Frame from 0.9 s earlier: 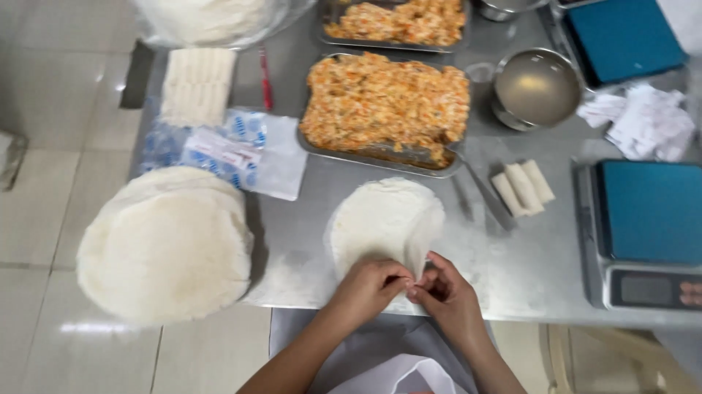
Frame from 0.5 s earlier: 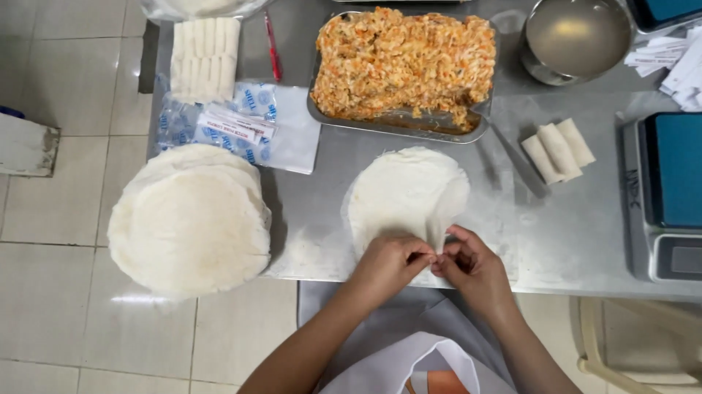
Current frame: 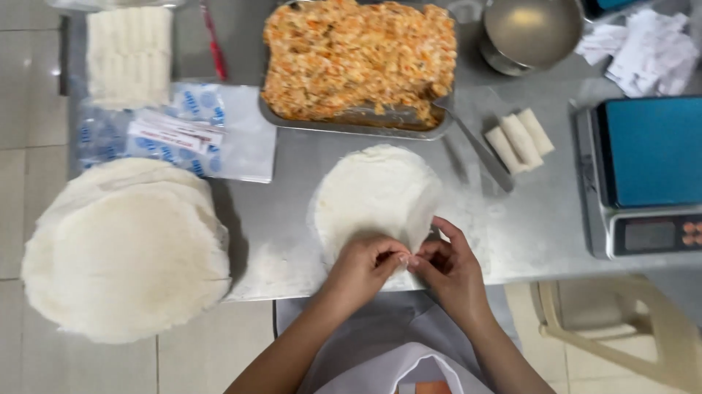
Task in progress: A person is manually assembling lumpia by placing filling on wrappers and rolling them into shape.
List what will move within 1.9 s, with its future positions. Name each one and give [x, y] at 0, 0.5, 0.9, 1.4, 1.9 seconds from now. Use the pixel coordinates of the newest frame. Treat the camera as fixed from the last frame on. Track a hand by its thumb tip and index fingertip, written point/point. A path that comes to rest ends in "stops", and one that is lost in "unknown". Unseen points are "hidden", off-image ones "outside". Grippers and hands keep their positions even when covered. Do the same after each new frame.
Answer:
thin round lumpia wrapper: [376, 205] [370, 208] [367, 211] [381, 221] [381, 240]
left hand: [405, 254]/[410, 262] [372, 247]/[371, 256] [392, 231]/[395, 198] [344, 226]/[357, 203] [373, 239]/[387, 200]
right hand: [411, 259]/[430, 219] [425, 248]/[435, 212] [408, 233]/[420, 196] [432, 236]/[431, 198] [411, 232]/[403, 187]

